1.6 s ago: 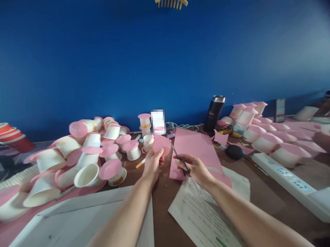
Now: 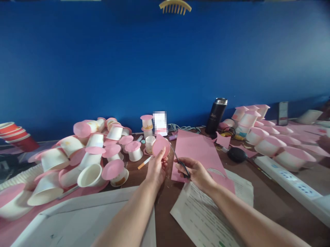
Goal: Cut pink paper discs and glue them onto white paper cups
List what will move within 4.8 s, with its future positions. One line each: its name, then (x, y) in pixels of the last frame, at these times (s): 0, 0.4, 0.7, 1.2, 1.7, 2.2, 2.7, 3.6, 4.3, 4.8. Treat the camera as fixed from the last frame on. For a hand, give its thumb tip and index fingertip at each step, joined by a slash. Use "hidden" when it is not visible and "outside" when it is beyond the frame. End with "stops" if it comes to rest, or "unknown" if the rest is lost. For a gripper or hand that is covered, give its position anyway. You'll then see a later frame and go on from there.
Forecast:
left hand: (165, 146)/(163, 154) (167, 148)/(165, 156) (169, 150)/(167, 154) stops

